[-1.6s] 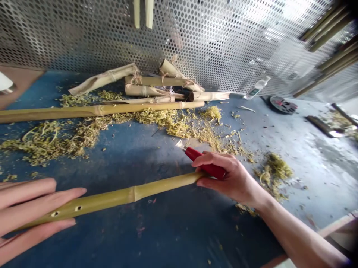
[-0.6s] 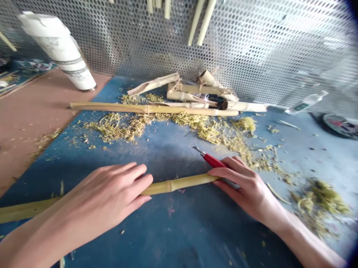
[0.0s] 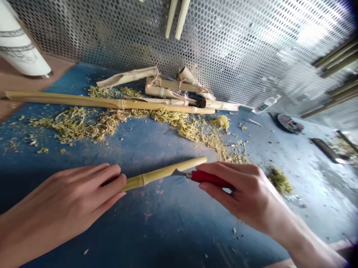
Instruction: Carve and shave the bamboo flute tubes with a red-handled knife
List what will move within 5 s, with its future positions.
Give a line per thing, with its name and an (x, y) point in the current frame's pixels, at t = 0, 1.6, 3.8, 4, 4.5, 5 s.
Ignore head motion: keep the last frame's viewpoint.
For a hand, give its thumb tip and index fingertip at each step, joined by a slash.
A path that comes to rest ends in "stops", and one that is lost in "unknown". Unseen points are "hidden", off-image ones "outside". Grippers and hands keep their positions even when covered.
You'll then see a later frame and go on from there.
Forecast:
red-handled carving knife: (205, 177) (195, 174) (187, 173) (185, 173) (196, 169) (196, 175)
right hand: (199, 186)/(192, 176) (192, 177)/(186, 175) (192, 176)/(181, 170) (192, 176)/(181, 169) (196, 173)/(186, 166) (192, 177)/(190, 182)

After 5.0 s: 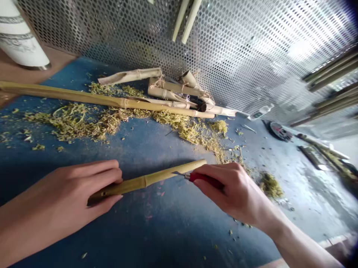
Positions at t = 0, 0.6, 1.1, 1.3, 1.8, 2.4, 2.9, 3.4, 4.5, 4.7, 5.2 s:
red-handled carving knife: (199, 178) (196, 179) (195, 176) (194, 176) (194, 175) (194, 176) (188, 180) (186, 178) stops
left hand: (115, 188)/(116, 187) (119, 189)/(119, 185) (112, 189)/(114, 189) (112, 188)/(115, 188) (111, 189)/(112, 189) (114, 188)/(127, 190) (116, 187)/(124, 187) (115, 189)/(121, 189) (120, 188)/(119, 188) (120, 188)/(119, 191) (119, 187)/(122, 190)
right hand: (195, 180)/(192, 184) (190, 181)/(188, 186) (189, 178)/(188, 182) (189, 178)/(188, 182) (189, 178)/(189, 182) (188, 179)/(189, 183) (183, 183)/(183, 188) (180, 182)/(182, 184) (180, 180)/(183, 181) stops

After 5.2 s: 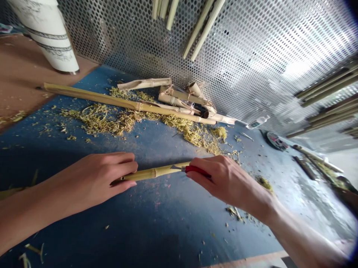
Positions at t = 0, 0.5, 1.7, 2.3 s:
red-handled carving knife: (192, 170) (191, 171) (186, 171) (183, 172)
right hand: (186, 172)/(189, 175) (186, 171)/(193, 180) (186, 172)/(188, 174) (181, 173)/(189, 189)

